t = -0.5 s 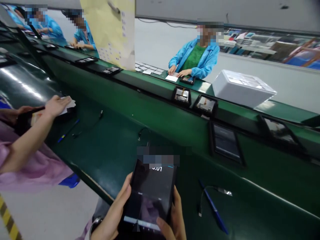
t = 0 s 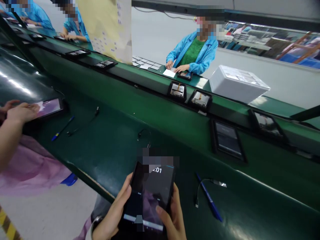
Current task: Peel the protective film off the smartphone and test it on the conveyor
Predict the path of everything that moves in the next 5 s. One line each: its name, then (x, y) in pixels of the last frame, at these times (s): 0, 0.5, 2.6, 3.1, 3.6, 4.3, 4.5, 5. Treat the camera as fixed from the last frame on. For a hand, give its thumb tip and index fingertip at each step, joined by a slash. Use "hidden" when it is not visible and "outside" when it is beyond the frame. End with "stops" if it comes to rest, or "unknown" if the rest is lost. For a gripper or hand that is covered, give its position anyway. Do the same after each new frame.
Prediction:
black touchscreen tablet: (149, 198) (148, 200) (156, 174) stops
black touchscreen tablet: hidden hidden hidden hidden (163, 214) (157, 194) stops
short black USB cable: (147, 131) (147, 131) (218, 183) (193, 172) (188, 159) (164, 137) stops
right hand: (160, 204)/(170, 181) (170, 200)/(173, 178) (208, 179)/(205, 181) (175, 177)/(176, 178) (167, 168)/(171, 172) (182, 173)/(180, 161) stops

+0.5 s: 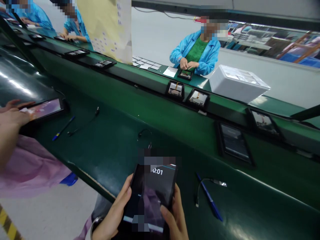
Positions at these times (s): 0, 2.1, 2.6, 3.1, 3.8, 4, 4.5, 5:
black touchscreen tablet: (149, 199) (143, 165) stops
black touchscreen tablet: hidden hidden hidden (164, 213) (157, 193) stops
short black USB cable: (147, 131) (218, 182) (193, 172) (189, 158) (164, 137) stops
right hand: (170, 199)/(174, 178) (208, 178)/(205, 181) (175, 177)/(176, 177) (167, 168)/(171, 171) (182, 173)/(180, 161) stops

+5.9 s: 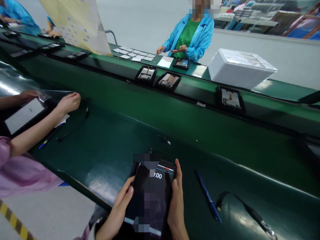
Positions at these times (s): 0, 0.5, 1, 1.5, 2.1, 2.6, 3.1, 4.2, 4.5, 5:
short black USB cable: (157, 137) (157, 137) (157, 137) (157, 137) (156, 138) (157, 130) (150, 132) stops
left hand: (132, 185)/(136, 176) (132, 184)/(137, 176) (132, 184)/(136, 176) (132, 184)/(136, 176) (132, 186)/(136, 176) (130, 191)/(134, 180) unknown

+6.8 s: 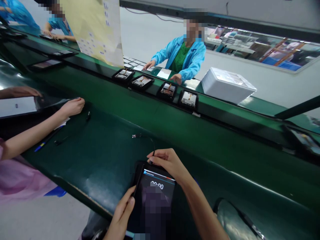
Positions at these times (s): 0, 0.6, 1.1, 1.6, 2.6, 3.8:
black touchscreen tablet: (154, 207) (149, 195) hidden hidden hidden (97, 208)
short black USB cable: (150, 140) (203, 138) hidden hidden hidden hidden
yellow sticker sheet: (98, 31) (98, 31) (98, 31) (98, 31) (95, 30) (86, 26)
left hand: (131, 196)/(135, 185) (134, 184)/(137, 177) (168, 169)/(171, 144) (87, 93)/(93, 81) (70, 31)/(79, 37) (57, 32)/(69, 32)
right hand: (149, 158)/(148, 159) (194, 151)/(189, 151) unknown

